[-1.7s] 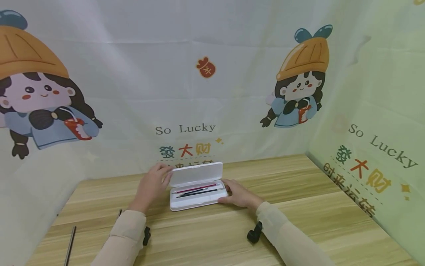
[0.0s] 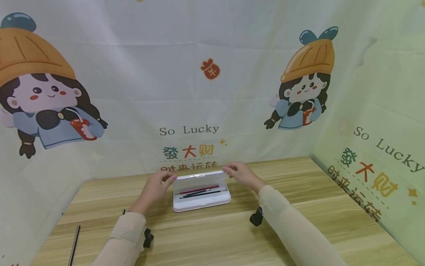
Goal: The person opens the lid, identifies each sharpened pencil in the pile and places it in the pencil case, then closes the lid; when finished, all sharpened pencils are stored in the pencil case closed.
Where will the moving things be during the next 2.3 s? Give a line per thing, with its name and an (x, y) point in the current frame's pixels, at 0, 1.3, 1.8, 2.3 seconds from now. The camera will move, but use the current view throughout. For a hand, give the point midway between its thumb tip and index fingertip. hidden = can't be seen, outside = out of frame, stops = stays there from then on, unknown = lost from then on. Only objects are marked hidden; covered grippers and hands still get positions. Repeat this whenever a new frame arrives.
left hand: (174, 174) (176, 186) (176, 192) (176, 192)
right hand: (218, 167) (217, 180) (215, 183) (216, 184)

